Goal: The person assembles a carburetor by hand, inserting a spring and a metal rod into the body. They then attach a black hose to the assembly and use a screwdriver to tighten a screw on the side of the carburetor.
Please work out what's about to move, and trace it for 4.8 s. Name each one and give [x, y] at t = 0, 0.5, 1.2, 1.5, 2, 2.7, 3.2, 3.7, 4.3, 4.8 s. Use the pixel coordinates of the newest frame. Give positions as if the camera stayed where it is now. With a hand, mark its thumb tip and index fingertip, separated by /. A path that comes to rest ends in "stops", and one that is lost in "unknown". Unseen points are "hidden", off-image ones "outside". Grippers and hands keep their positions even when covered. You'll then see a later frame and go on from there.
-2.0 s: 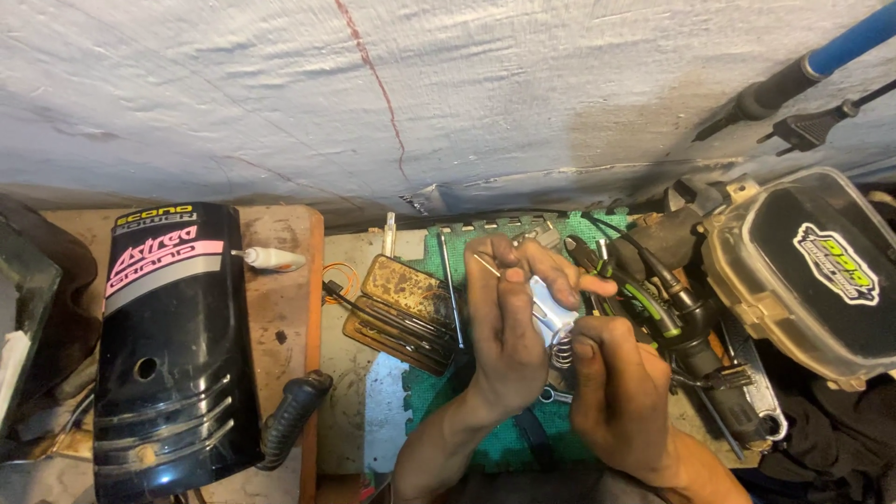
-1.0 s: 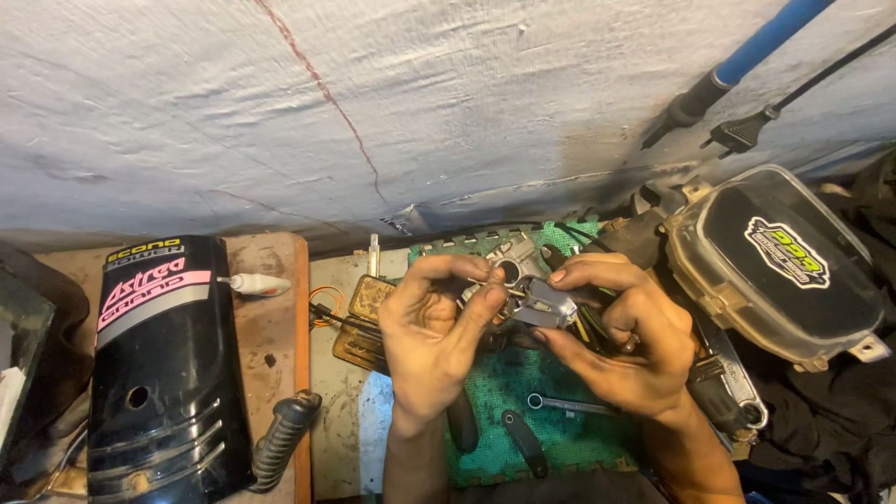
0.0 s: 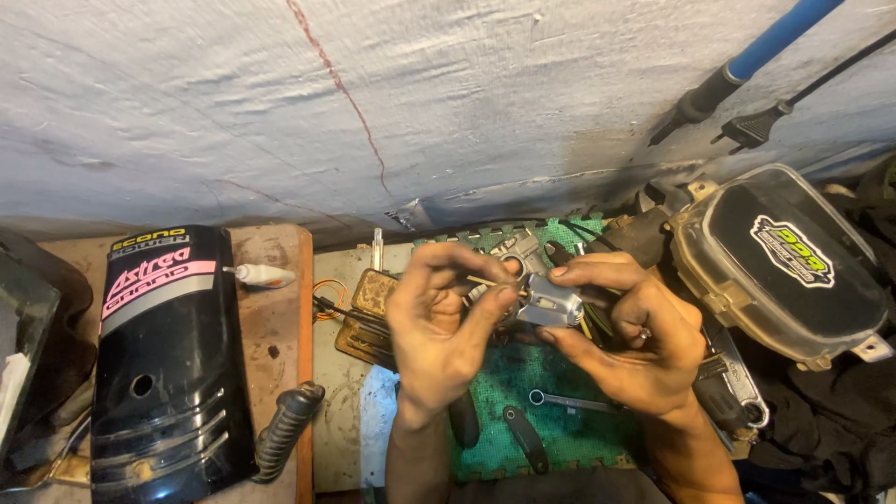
throttle slide assembly with spring, cap and black cable: [545, 302] [551, 300] [585, 284] [585, 312] [577, 325] [569, 355] [521, 398] [455, 364] [439, 430] [521, 427]
silver carburetor body with green hose: [515, 258] [515, 258] [515, 258] [515, 258] [515, 258] [515, 258] [515, 258] [515, 258] [525, 275] [592, 315]
left hand: [507, 293]/[483, 265] [545, 313]/[536, 267] [506, 313]/[490, 273] [577, 378]/[546, 312] [572, 362]/[532, 320] [563, 375]/[551, 349] [518, 404]/[511, 379] [472, 403]/[460, 379] [461, 437]/[446, 396] [549, 442]/[524, 402]
right hand: [551, 332]/[623, 331] [546, 324]/[613, 319] [568, 310]/[624, 281] [621, 303]/[673, 299] [608, 313]/[655, 326] [591, 350]/[643, 346] [578, 376]/[586, 366] [518, 395]/[522, 374] [519, 313]/[527, 247] [567, 358]/[611, 324]

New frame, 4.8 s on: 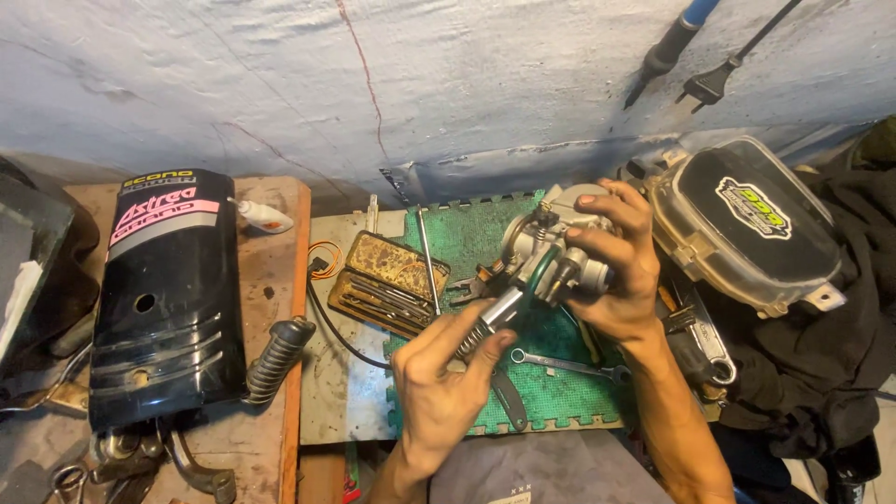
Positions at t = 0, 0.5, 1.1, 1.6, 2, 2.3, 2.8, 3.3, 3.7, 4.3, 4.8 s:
throttle slide assembly with spring, cap and black cable: [489, 321] [486, 316] [466, 338] [474, 328] [472, 316] [476, 317] [492, 327] [485, 292] [477, 280] [485, 310] [470, 303]
silver carburetor body with green hose: [563, 249] [572, 258] [562, 277] [565, 281] [561, 280] [563, 290] [570, 307] [549, 315] [531, 315] [549, 327] [543, 328]
left hand: [513, 333]/[493, 300] [504, 321]/[484, 294] [493, 342]/[508, 301] [495, 333]/[514, 291] [482, 327]/[499, 284] [485, 329]/[503, 286] [504, 350]/[520, 296] [469, 319]/[420, 280] [465, 276]/[455, 238] [495, 320]/[480, 296] [489, 317]/[467, 293]
right hand: [537, 276]/[572, 230] [541, 282]/[587, 246] [565, 311]/[557, 219] [557, 326]/[549, 229] [552, 325]/[550, 237] [559, 327]/[548, 243] [575, 341]/[556, 255] [558, 338]/[532, 261] [536, 324]/[521, 275] [548, 334]/[525, 296] [541, 318]/[518, 299]

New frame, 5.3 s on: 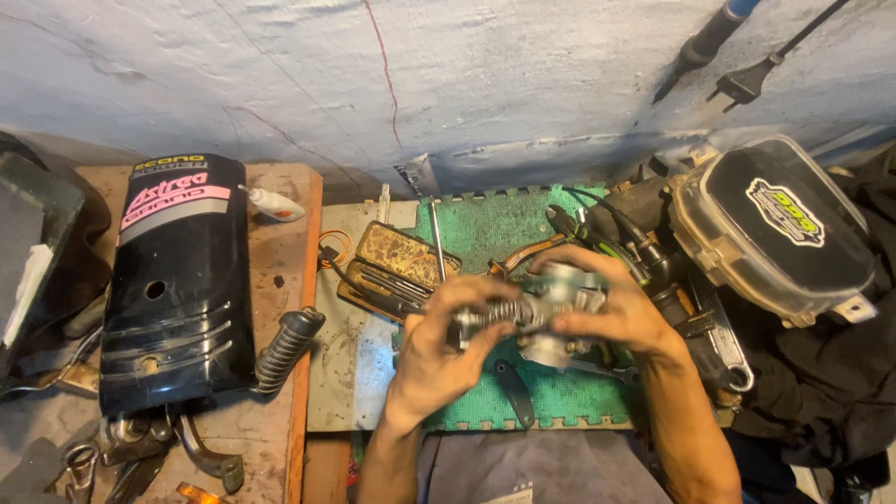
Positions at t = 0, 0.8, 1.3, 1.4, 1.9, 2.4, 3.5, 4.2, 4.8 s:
throttle slide assembly with spring, cap and black cable: [487, 316] [497, 232] [493, 233] [495, 232] [500, 227] [478, 236] [470, 265] [477, 278] [492, 281]
silver carburetor body with green hose: [560, 312] [540, 296] [541, 299] [542, 299] [553, 298] [538, 296] [535, 322] [532, 335] [531, 336]
left hand: [515, 325]/[495, 296] [573, 355]/[532, 323] [585, 341]/[534, 315] [583, 343]/[533, 314] [567, 366]/[544, 312] [564, 345]/[542, 296] [436, 254]/[449, 230] [481, 254]/[477, 259] [500, 265]/[504, 261]
right hand: [554, 327]/[533, 266] [573, 273]/[531, 269] [569, 280]/[530, 283] [572, 276]/[528, 273] [575, 261]/[524, 257] [549, 262]/[516, 267] [543, 268]/[508, 276] [534, 283]/[504, 288] [532, 292]/[507, 297]

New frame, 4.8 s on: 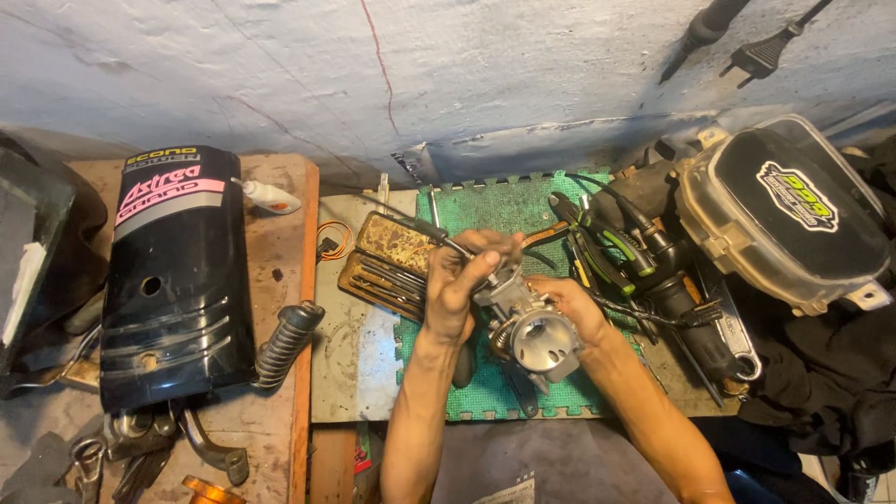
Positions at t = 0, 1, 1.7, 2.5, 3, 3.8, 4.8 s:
throttle slide assembly with spring, cap and black cable: [489, 276] [493, 276] [502, 286] [500, 282] [504, 296] [506, 310] [500, 302]
silver carburetor body with green hose: [531, 329] [530, 330] [537, 340] [546, 336] [542, 345] [543, 359] [524, 299]
left hand: [496, 259]/[501, 254] [497, 272]/[512, 265] [509, 275]/[529, 272] [485, 291]/[503, 279] [499, 298]/[511, 287] [488, 323]/[515, 303] [497, 317]/[498, 217]
right hand: [530, 284]/[506, 290] [533, 276]/[512, 284] [541, 287]/[520, 289] [547, 294]/[521, 292] [540, 297]/[517, 291] [539, 304]/[516, 299] [535, 258]/[513, 262]

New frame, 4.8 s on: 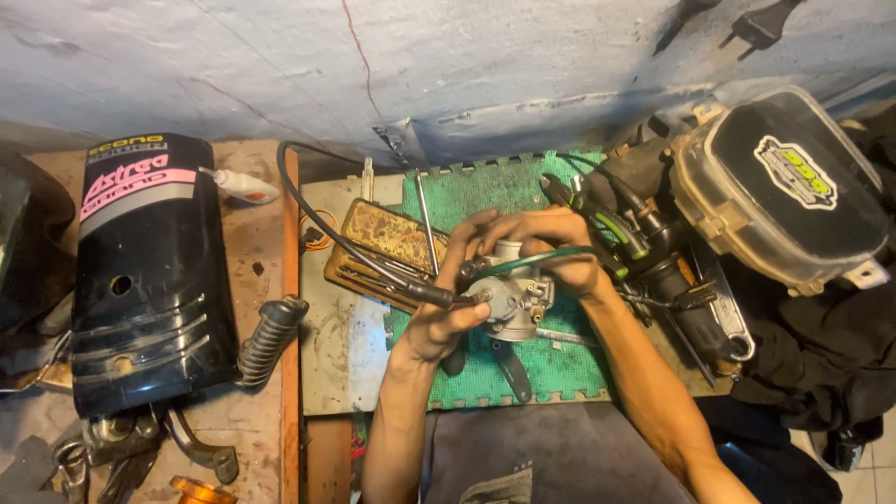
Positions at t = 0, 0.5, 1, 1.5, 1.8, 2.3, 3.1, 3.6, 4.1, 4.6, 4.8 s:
throttle slide assembly with spring, cap and black cable: [490, 298] [488, 279] [485, 269] [501, 262] [504, 263] [500, 228] [470, 197] [478, 181] [468, 195] [479, 185] [480, 184]
silver carburetor body with green hose: [515, 294] [499, 282] [482, 272] [485, 267] [489, 265] [492, 235] [476, 218] [479, 202] [475, 210] [482, 202] [482, 201]
left hand: [486, 315]/[486, 207] [484, 296]/[482, 252] [501, 278]/[480, 238] [516, 278]/[489, 235] [508, 273]/[476, 221] [496, 246]/[477, 222] [452, 208]/[450, 203] [460, 189]/[458, 184] [472, 218]/[452, 199] [483, 195]/[474, 164] [481, 194]/[478, 161]
right hand: [526, 251]/[503, 253] [530, 269]/[515, 243] [500, 289]/[502, 255] [514, 286]/[523, 258] [522, 284]/[527, 255] [512, 247]/[515, 212] [493, 202]/[490, 189] [498, 185]/[495, 172] [487, 193]/[478, 176] [493, 197]/[492, 171] [496, 195]/[496, 169]

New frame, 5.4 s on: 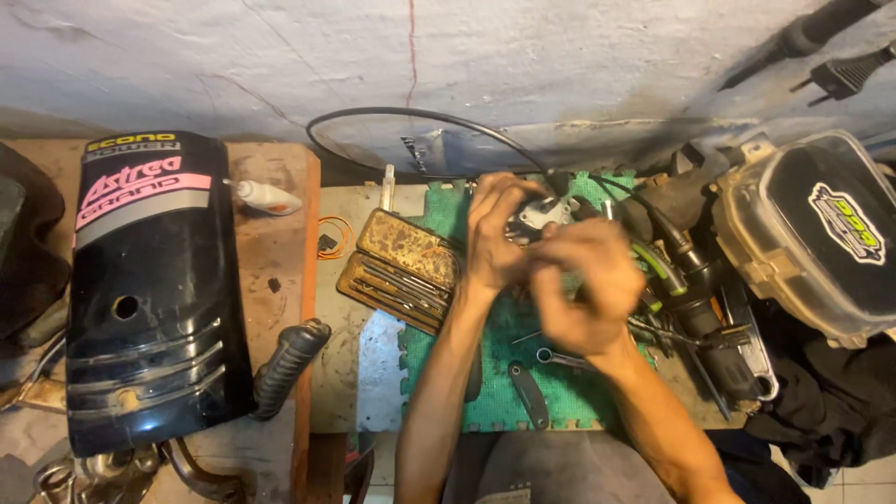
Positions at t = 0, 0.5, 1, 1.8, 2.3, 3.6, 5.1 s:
throttle slide assembly with spring, cap and black cable: [546, 211] [577, 210] [571, 218] [534, 177] [545, 185] [536, 213] [537, 219]
silver carburetor body with green hose: [533, 227] [564, 224] [560, 231] [523, 211] [531, 213] [522, 230] [530, 240]
long screwdriver with black handle: [475, 371] [475, 371] [475, 371] [475, 371] [483, 312] [542, 288] [535, 282]
left hand: [555, 222]/[536, 196] [583, 221]/[563, 185] [576, 226]/[560, 195] [540, 193]/[532, 163] [548, 200]/[539, 164] [548, 224]/[530, 196] [548, 231]/[539, 208]
right hand: [550, 242]/[553, 225] [463, 272]/[455, 263] [443, 267]/[451, 265] [476, 316]/[476, 289] [478, 337]/[473, 306] [479, 316]/[489, 303] [574, 211]/[574, 201]

